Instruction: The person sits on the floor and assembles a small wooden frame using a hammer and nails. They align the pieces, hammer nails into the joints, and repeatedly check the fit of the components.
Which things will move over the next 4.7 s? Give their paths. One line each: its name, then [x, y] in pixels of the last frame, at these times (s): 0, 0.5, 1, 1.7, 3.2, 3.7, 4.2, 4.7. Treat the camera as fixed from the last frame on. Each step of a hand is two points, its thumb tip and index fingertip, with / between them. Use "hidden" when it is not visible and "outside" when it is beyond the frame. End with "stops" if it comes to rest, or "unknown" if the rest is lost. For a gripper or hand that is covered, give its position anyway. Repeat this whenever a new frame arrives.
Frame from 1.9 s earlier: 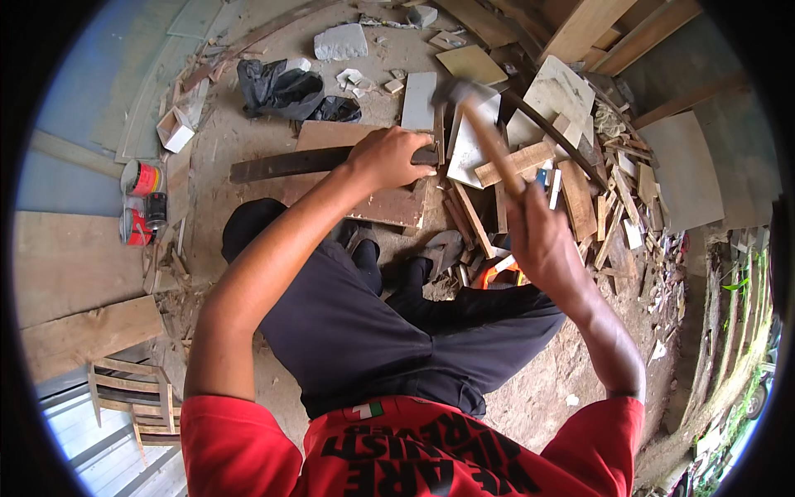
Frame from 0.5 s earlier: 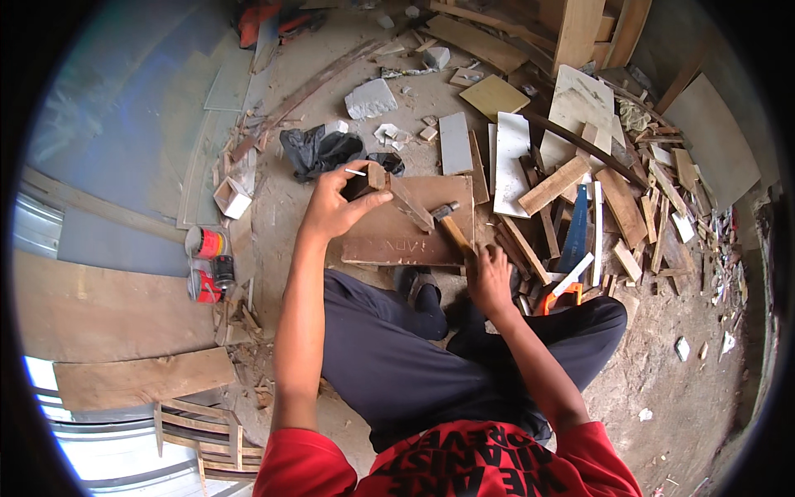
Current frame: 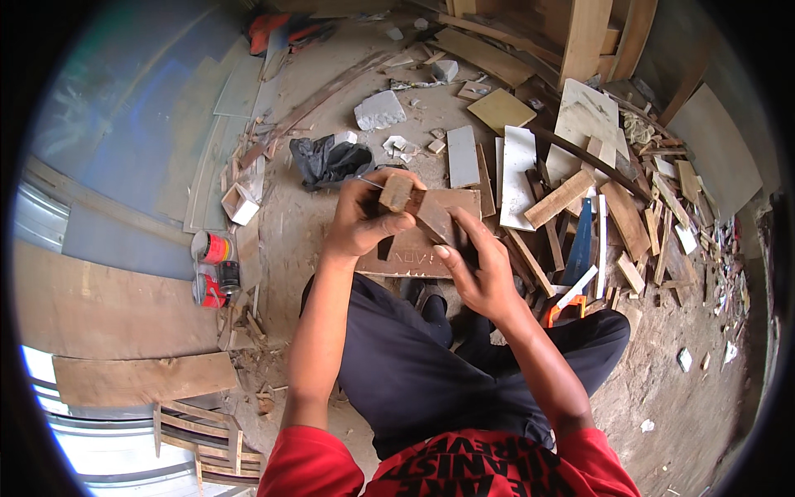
claw hammer with wooden handle: [463, 240] hidden hidden hidden [466, 252] [511, 183] [506, 153] [505, 150]
L-shaped dark wooden frame: [415, 205] [434, 224] [432, 231] [427, 214] [388, 182] stops
left hand: [415, 223]/[416, 187] [435, 251]/[435, 206] [431, 257]/[433, 214] [431, 237]/[412, 186] [441, 170]/[450, 160] [440, 167]/[447, 155] [455, 189]/[453, 159] [438, 190]/[434, 174]
right hand: [441, 250]/[454, 209] [461, 261]/[471, 222] [466, 271]/[475, 229] [446, 251]/[455, 221] [478, 286]/[495, 265] [482, 223]/[491, 236] [470, 166]/[482, 174] [467, 166]/[478, 175]

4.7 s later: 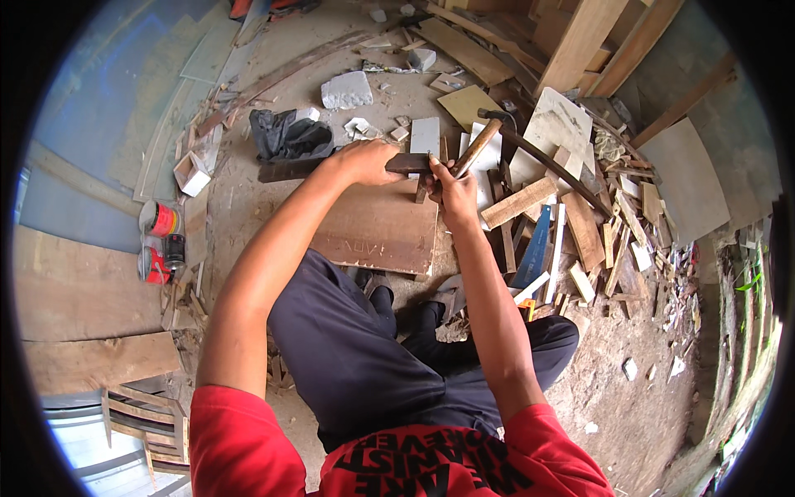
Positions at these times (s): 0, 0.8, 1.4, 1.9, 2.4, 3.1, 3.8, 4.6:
claw hammer with wooden handle: [476, 149] [462, 171] [462, 166] [474, 127] [462, 143] [473, 133] [500, 124] [474, 142]
right hand: [434, 160]/[444, 171] [477, 217]/[490, 228] [471, 216]/[483, 221] [492, 187]/[496, 202] [482, 206]/[501, 221] [485, 195]/[496, 215] [502, 178]/[508, 204] [485, 192]/[497, 213]

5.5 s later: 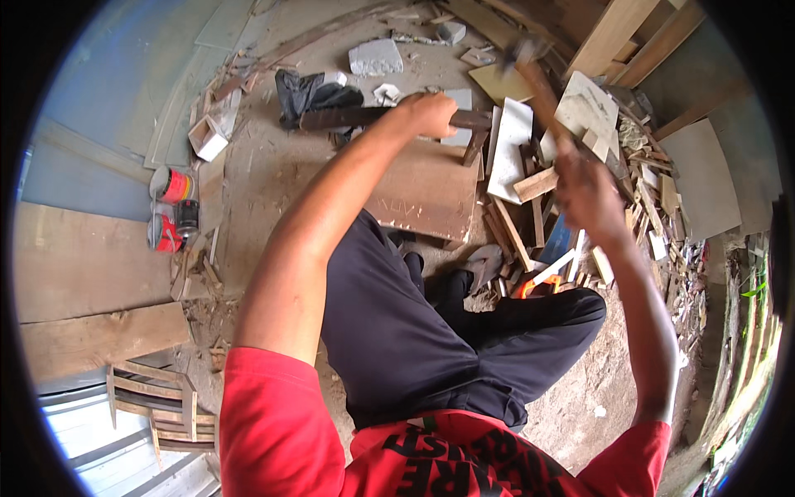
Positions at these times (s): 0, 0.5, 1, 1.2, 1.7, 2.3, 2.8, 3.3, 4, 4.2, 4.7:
claw hammer with wooden handle: [545, 103] [549, 94] [527, 145] [544, 94] [527, 126] [520, 243] hidden hidden hidden hidden hidden
L-shaped dark wooden frame: [388, 117] [387, 113] [391, 118] [392, 115] [398, 119] [458, 100] [575, 138] [571, 141] [569, 132] [568, 129] [586, 161]
left hand: [447, 133]/[440, 115] [448, 131]/[441, 112] [449, 134]/[444, 115] [450, 130]/[440, 115] [450, 133]/[443, 116] [446, 112]/[441, 93] [536, 114]/[540, 123] [552, 126]/[534, 111] [558, 111]/[532, 113] [557, 101]/[528, 118] [590, 181]/[558, 140]
right hand: [559, 159]/[559, 175] [556, 147]/[557, 175] [541, 176]/[547, 186] [552, 149]/[555, 172] [535, 166]/[541, 182] [520, 262]/[528, 273] [619, 205]/[643, 168] [603, 220]/[625, 189] [597, 208]/[621, 173] [598, 202]/[624, 168] [592, 201]/[603, 186]

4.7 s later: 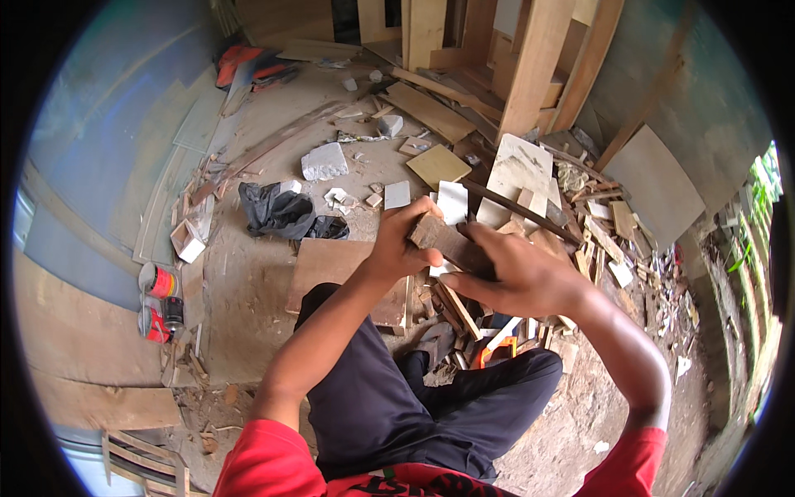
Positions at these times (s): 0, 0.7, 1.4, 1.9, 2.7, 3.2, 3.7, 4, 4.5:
L-shaped dark wooden frame: [447, 241] [437, 250] [412, 177] [368, 166] [336, 261] [342, 269] [353, 271] [353, 272] [357, 254]
left hand: [434, 262]/[434, 226] [439, 265]/[428, 234] [382, 150]/[412, 184] [332, 145]/[363, 168] [351, 203]/[340, 217] [355, 208]/[339, 232] [361, 202]/[344, 213] [356, 201]/[339, 213] [338, 194]/[339, 206]
right hand: [452, 275]/[474, 256] [447, 279]/[473, 256] [515, 157]/[532, 134] [504, 181]/[504, 169] [401, 322]/[412, 300] [418, 332]/[421, 309] [419, 326]/[426, 300] [421, 326]/[425, 303] [417, 330]/[418, 316]

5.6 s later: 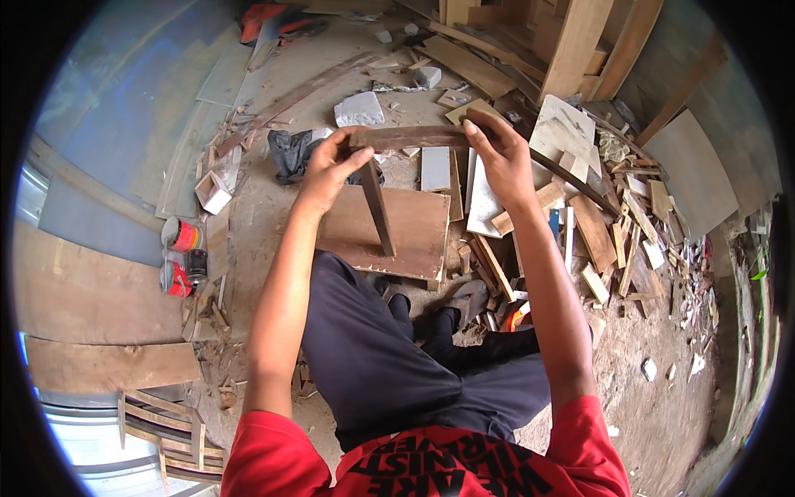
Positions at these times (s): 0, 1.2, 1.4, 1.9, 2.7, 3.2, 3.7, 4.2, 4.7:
L-shaped dark wooden frame: [388, 143] [381, 153] [374, 156] [385, 162] [393, 156] [413, 155] [423, 149] stops
left hand: [370, 150]/[367, 132] [379, 170]/[378, 141] [377, 170]/[372, 140] [392, 170]/[380, 150] [371, 133]/[383, 140] [384, 137]/[394, 138] [348, 141]/[356, 136] [353, 135]/[366, 140] [393, 143]/[401, 135]
right hand: [467, 126]/[470, 115] [500, 134]/[511, 122] [502, 138]/[511, 131] [403, 206]/[428, 163] [392, 205]/[412, 180] [421, 180]/[444, 152] [441, 172]/[458, 145] [442, 186]/[457, 163] [438, 184]/[451, 163]

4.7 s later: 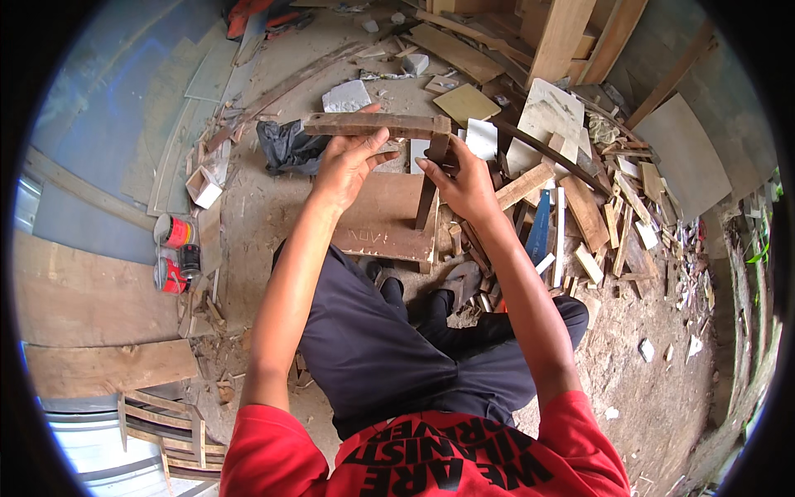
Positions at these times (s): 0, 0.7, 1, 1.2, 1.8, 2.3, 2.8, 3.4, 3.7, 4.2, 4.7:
L-shaped dark wooden frame: [414, 127] [413, 129] [414, 130] [403, 140] [395, 152] [386, 153] [388, 151] [412, 208] [412, 249] [408, 257] [398, 255]
left hand: [378, 122]/[387, 116] [381, 123]/[392, 122] [384, 124]/[397, 128] [390, 116]/[407, 131] [414, 149]/[419, 146] [408, 153]/[415, 151] [395, 157]/[400, 167] [424, 233]/[421, 193] [432, 268]/[439, 228] [429, 279]/[433, 237] [414, 276]/[422, 234]
right hand: [425, 162]/[437, 142] [423, 166]/[438, 140] [422, 164]/[437, 141] [406, 172]/[426, 150] [410, 176]/[420, 163] [407, 174]/[413, 163] [405, 173]/[413, 154] [410, 215]/[422, 200] [403, 253]/[425, 235] [407, 256]/[424, 238] [401, 252]/[417, 236]

